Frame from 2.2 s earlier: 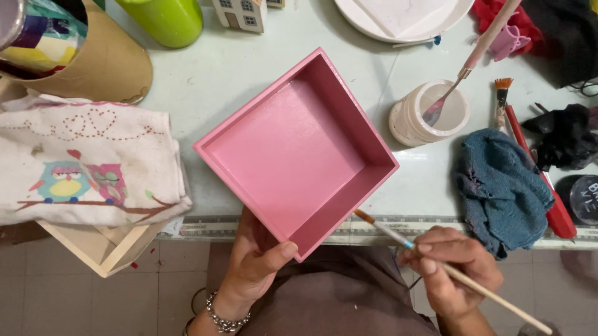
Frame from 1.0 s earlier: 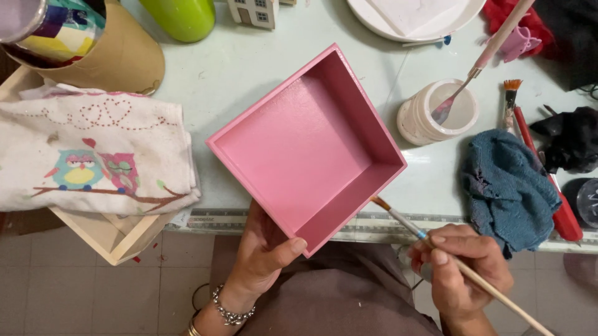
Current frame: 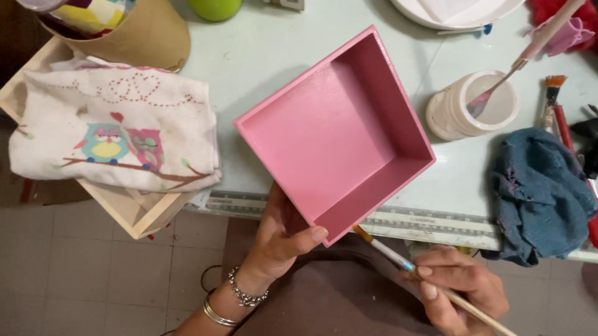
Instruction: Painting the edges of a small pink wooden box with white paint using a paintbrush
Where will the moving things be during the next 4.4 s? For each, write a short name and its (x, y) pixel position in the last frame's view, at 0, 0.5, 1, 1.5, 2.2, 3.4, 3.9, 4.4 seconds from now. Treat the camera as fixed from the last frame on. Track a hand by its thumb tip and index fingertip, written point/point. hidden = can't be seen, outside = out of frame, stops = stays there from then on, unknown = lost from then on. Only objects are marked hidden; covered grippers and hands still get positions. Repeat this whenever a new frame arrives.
pink square wooden box: (336, 137) (336, 136) (334, 137) (334, 127) (327, 131) (351, 167) (342, 155) (346, 148)
paintbrush with light wooden handle and blue band: (437, 287) (429, 282) (424, 287) (476, 262) (485, 260) (410, 242) (419, 225) (564, 232)
left hand: (321, 230)/(309, 170) (320, 230)/(307, 170) (322, 234)/(308, 173) (348, 245)/(335, 214) (363, 247)/(359, 229) (300, 216)/(303, 153) (305, 219)/(296, 157) (315, 226)/(297, 159)
right hand: (428, 281)/(428, 271) (421, 280)/(421, 273) (412, 292)/(414, 285) (475, 280)/(463, 250) (398, 279)/(418, 253) (391, 261)/(358, 232) (373, 235)/(367, 218) (556, 232)/(569, 205)

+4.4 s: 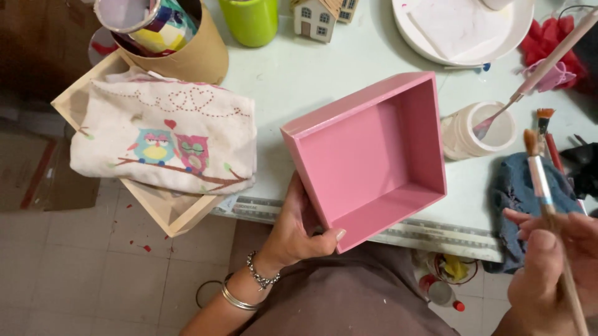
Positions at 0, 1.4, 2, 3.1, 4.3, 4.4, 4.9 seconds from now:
pink square wooden box: (368, 161) (349, 164) (345, 150) (342, 146) stops
paintbrush with light wooden handle and blue band: (557, 238) (530, 152) (556, 246) (491, 251) (477, 258) (484, 257) (464, 263)
left hand: (339, 229)/(323, 169) (325, 226)/(312, 176) (323, 215)/(308, 167) (320, 208)/(308, 164) (319, 204)/(309, 161) stops
right hand: (551, 238)/(560, 215) (514, 137)/(510, 134) (554, 242)/(565, 241) (484, 250)/(489, 249) (476, 257)/(479, 255) (484, 255)/(487, 253) (463, 262)/(469, 258)

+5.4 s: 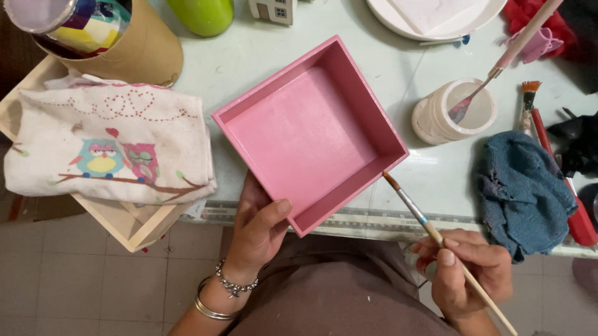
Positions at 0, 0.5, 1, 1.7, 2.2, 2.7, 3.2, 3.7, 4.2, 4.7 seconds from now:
paintbrush with light wooden handle and blue band: (449, 254) (433, 266) (406, 273) (426, 270) (472, 241) (460, 238) (409, 263) (395, 276) (390, 277) (378, 281)
right hand: (443, 254)/(451, 249) (425, 268)/(428, 259) (408, 279)/(412, 268) (428, 272)/(426, 262) (468, 239)/(476, 237) (464, 233)/(473, 233) (410, 271)/(416, 262) (399, 284)/(404, 278) (393, 286)/(397, 280) (383, 292)/(387, 289)

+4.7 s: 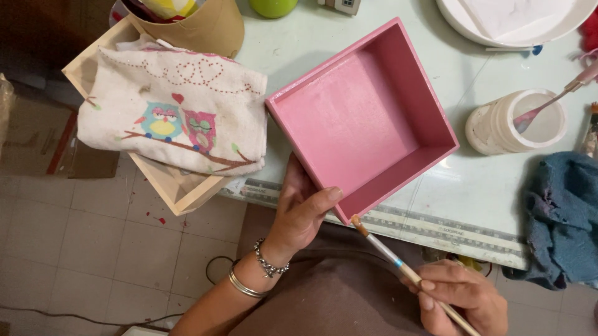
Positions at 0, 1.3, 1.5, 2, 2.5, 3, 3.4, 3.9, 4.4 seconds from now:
paintbrush with light wooden handle and blue band: (419, 281) (423, 280) (437, 276) (435, 276) (449, 271) (493, 253) (491, 261) (516, 246) (426, 274)
right hand: (423, 292)/(427, 291) (426, 289)/(432, 283) (438, 288)/(444, 283) (440, 284)/(446, 278) (448, 273)/(452, 264) (487, 244)/(494, 243) (485, 250)/(483, 243) (510, 235)/(515, 235) (439, 285)/(442, 280)

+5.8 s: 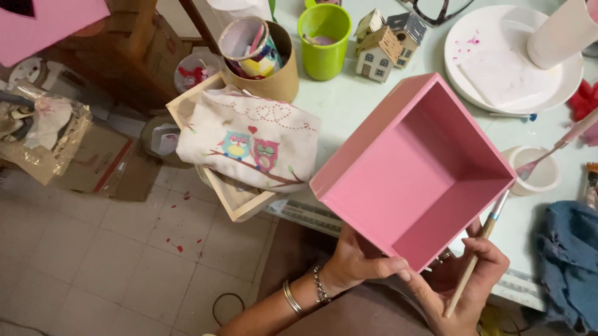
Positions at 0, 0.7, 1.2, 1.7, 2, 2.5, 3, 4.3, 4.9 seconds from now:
pink square wooden box: (416, 173) (399, 194) (396, 196) (391, 179) (386, 189) (381, 189) (380, 188) (386, 186) (383, 184)
paintbrush with light wooden handle and blue band: (477, 252) (512, 223) (533, 232) (556, 297) (552, 304) (548, 309) (532, 309) (526, 310) (535, 304)
left hand: (402, 261)/(383, 205) (308, 191)/(363, 193) (320, 185)/(370, 181) (316, 176)/(365, 170) (315, 181)/(357, 175) (318, 184)/(353, 174) (320, 183)/(356, 173) (317, 181)/(358, 169) (324, 175)/(360, 162)
right hand: (406, 274)/(468, 248) (456, 263)/(502, 226) (492, 262)/(519, 226) (564, 303)/(566, 299) (555, 308)/(565, 303) (540, 304)/(548, 303) (526, 304)/(526, 295) (516, 313)/(520, 304) (529, 301)/(520, 295)

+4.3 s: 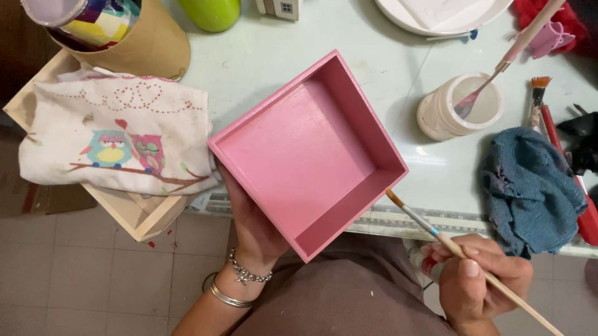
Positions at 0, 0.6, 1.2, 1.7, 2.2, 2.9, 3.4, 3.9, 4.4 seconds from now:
paintbrush with light wooden handle and blue band: (474, 263) (484, 251) (441, 273) (425, 280) (430, 273) (416, 279) (547, 173) (505, 135) (562, 198)
right hand: (464, 269)/(468, 257) (477, 251)/(469, 243) (442, 276)/(446, 262) (438, 290)/(445, 279) (433, 289)/(441, 274) (429, 292)/(427, 271) (535, 158)/(541, 151) (493, 122)/(493, 120) (573, 206)/(574, 193)

